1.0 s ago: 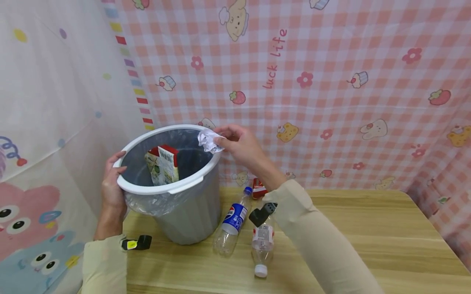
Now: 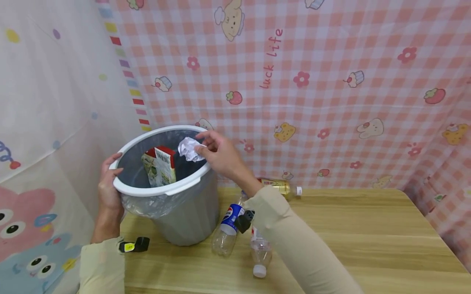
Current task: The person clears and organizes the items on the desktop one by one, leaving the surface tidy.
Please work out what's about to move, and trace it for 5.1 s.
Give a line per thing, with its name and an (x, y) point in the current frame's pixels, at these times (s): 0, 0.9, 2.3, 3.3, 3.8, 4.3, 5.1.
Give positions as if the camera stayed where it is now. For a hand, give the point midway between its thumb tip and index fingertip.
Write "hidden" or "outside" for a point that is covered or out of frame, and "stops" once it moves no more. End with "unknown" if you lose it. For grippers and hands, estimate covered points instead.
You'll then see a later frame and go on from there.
right hand: (197, 143) (197, 144) (205, 144) (243, 159) (256, 168) (271, 178) (280, 198)

